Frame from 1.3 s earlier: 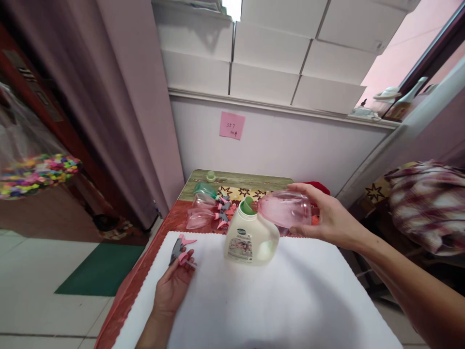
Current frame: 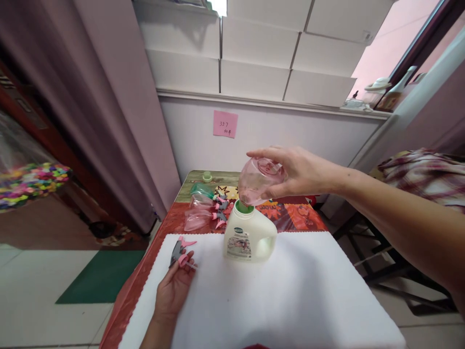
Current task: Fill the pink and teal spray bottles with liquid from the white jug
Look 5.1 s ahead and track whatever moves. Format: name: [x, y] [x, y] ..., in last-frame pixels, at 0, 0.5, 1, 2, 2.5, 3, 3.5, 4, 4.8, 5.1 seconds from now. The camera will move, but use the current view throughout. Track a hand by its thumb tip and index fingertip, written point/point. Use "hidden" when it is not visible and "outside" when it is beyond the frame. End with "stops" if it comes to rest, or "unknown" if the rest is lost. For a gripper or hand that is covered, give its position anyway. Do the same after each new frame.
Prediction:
translucent pink spray bottle: [257, 180] [257, 178] [257, 179] [266, 181] [277, 186] [278, 187] [292, 197] [292, 284] [284, 305] [284, 304]
grey and pink spray head: [180, 252] [181, 252] [180, 253] [180, 252] [181, 252] [181, 252] [182, 251] [173, 234] [218, 249] [236, 261]
left hand: [180, 262]/[183, 254] [180, 262]/[183, 250] [180, 262]/[183, 251] [180, 261]/[183, 249] [180, 262]/[183, 248] [180, 262]/[183, 250] [182, 261]/[185, 251] [174, 243]/[175, 231] [224, 264]/[222, 254] [245, 273]/[244, 265]
right hand: [261, 195]/[245, 156] [260, 193]/[243, 156] [260, 193]/[243, 156] [270, 194]/[257, 157] [283, 195]/[274, 164] [285, 198]/[276, 166] [304, 201]/[294, 184] [311, 298]/[300, 259] [295, 338]/[298, 285] [285, 344]/[300, 285]

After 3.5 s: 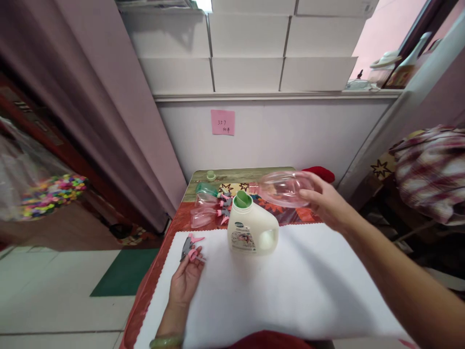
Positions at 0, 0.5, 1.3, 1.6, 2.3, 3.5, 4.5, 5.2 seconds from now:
translucent pink spray bottle: [286, 189] [289, 274] [283, 294] [282, 292] [287, 313] [272, 321] [272, 311] [265, 322]
grey and pink spray head: [190, 247] [176, 231] [215, 243] [232, 253] [245, 260] [241, 264] [238, 263] [226, 267]
left hand: [190, 256]/[192, 247] [178, 240]/[178, 228] [220, 257]/[219, 248] [239, 264]/[239, 257] [254, 273]/[253, 261] [246, 277]/[252, 267] [241, 275]/[250, 263] [234, 279]/[243, 267]
right hand: [296, 192]/[288, 176] [307, 286]/[299, 249] [292, 324]/[297, 274] [282, 329]/[299, 275] [280, 341]/[309, 293] [288, 321]/[265, 297] [264, 342]/[283, 284] [285, 320]/[255, 304]

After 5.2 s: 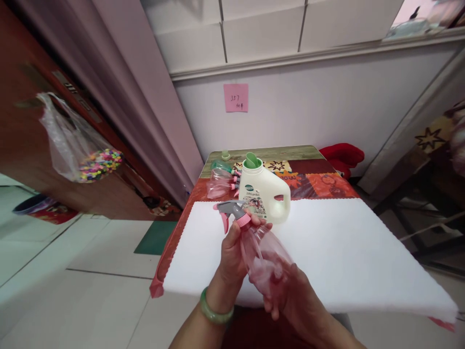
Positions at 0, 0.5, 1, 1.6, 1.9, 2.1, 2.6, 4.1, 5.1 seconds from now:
translucent pink spray bottle: [266, 260] [261, 266] [197, 222] [208, 208] [210, 201] [211, 197] [216, 195] stops
grey and pink spray head: [231, 212] [229, 221] [199, 191] [232, 205] [233, 204] [234, 197] [235, 194] hidden [234, 193]
white jug with green spout: [262, 193] [262, 193] [262, 193] [262, 193] [262, 193] [262, 193] [262, 193] [267, 190] [307, 184]
left hand: [237, 220]/[248, 215] [257, 285]/[256, 232] [203, 233]/[191, 217] [206, 218]/[208, 199] [205, 211]/[211, 192] [206, 207]/[212, 188] [211, 208]/[212, 185] [266, 186]/[247, 163] [322, 189]/[314, 155]
right hand: [285, 259]/[259, 252] [277, 253]/[250, 274] [264, 263]/[263, 257] [287, 258]/[288, 250] [286, 256]/[288, 251] [286, 257]/[287, 251] [286, 254]/[287, 250] [293, 177]/[277, 190] [327, 188]/[307, 196]

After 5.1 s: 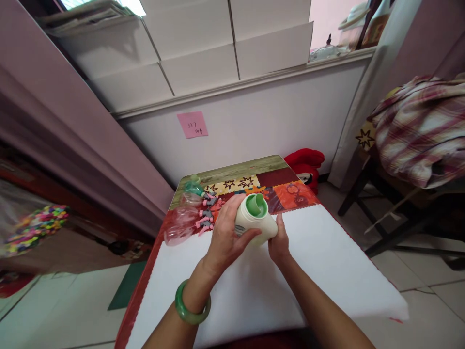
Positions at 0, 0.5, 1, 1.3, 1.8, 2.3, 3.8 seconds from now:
white jug with green spout: [254, 220] [248, 239] [247, 238] [242, 247] [232, 229] [222, 229] [153, 262]
left hand: [261, 230]/[247, 198] [253, 258]/[233, 215] [249, 251]/[234, 209] [228, 235]/[209, 211] [195, 236]/[185, 217] [184, 255]/[185, 252] [137, 276]/[130, 266]

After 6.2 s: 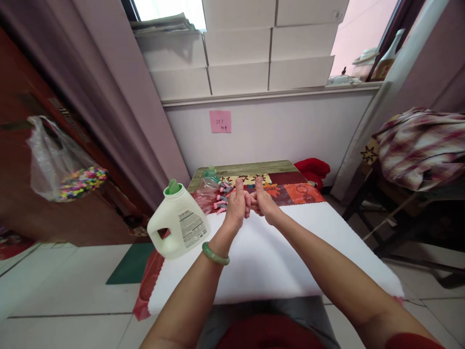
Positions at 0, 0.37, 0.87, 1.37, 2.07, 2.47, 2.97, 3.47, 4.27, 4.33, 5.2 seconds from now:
translucent pink spray bottle: [206, 207] [206, 207] [206, 207] [215, 207] [230, 208] [255, 215] [261, 216] [257, 227] [251, 244] [251, 243] [253, 248]
grey and pink spray head: [222, 205] [222, 205] [222, 205] [233, 204] [252, 203] [278, 207] [291, 205] [291, 211] [288, 220] [284, 221] [279, 215]
left hand: [238, 180]/[248, 206] [239, 185]/[250, 208] [234, 222]/[228, 217] unknown
right hand: [258, 175]/[258, 202] [255, 180]/[259, 204] [272, 215]/[279, 225] [272, 217]/[278, 227] [272, 217]/[278, 227] [270, 220]/[272, 208] [278, 208]/[272, 203] [275, 209]/[270, 206] [266, 221]/[270, 230] [263, 223]/[268, 232] [260, 216]/[265, 228]

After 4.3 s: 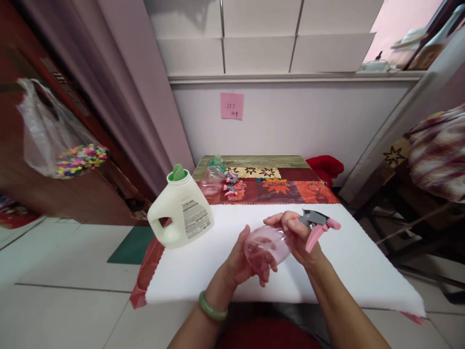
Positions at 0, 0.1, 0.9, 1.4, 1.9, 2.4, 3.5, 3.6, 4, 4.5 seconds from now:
translucent pink spray bottle: [267, 246] [267, 245] [267, 249] [281, 263] [271, 236] [262, 211] [260, 211] [260, 211] [262, 206] [264, 205]
grey and pink spray head: [317, 223] [312, 223] [304, 215] [301, 216] [289, 207] [331, 197] [330, 214] [328, 214] [332, 213] [332, 213]
left hand: [250, 228]/[274, 245] [246, 224]/[279, 253] [245, 227]/[277, 250] [274, 270]/[281, 246] [279, 252]/[268, 222] [270, 218]/[256, 200] [268, 221]/[251, 202] [268, 221]/[251, 202] [270, 216]/[253, 196] [273, 217]/[252, 195]
right hand: [285, 220]/[287, 231] [282, 222]/[284, 233] [278, 214]/[281, 227] [277, 212]/[275, 220] [283, 214]/[280, 207] [319, 197]/[321, 189] [337, 219]/[339, 219] [337, 220]/[340, 219] [314, 231]/[313, 231] [288, 232]/[284, 233]

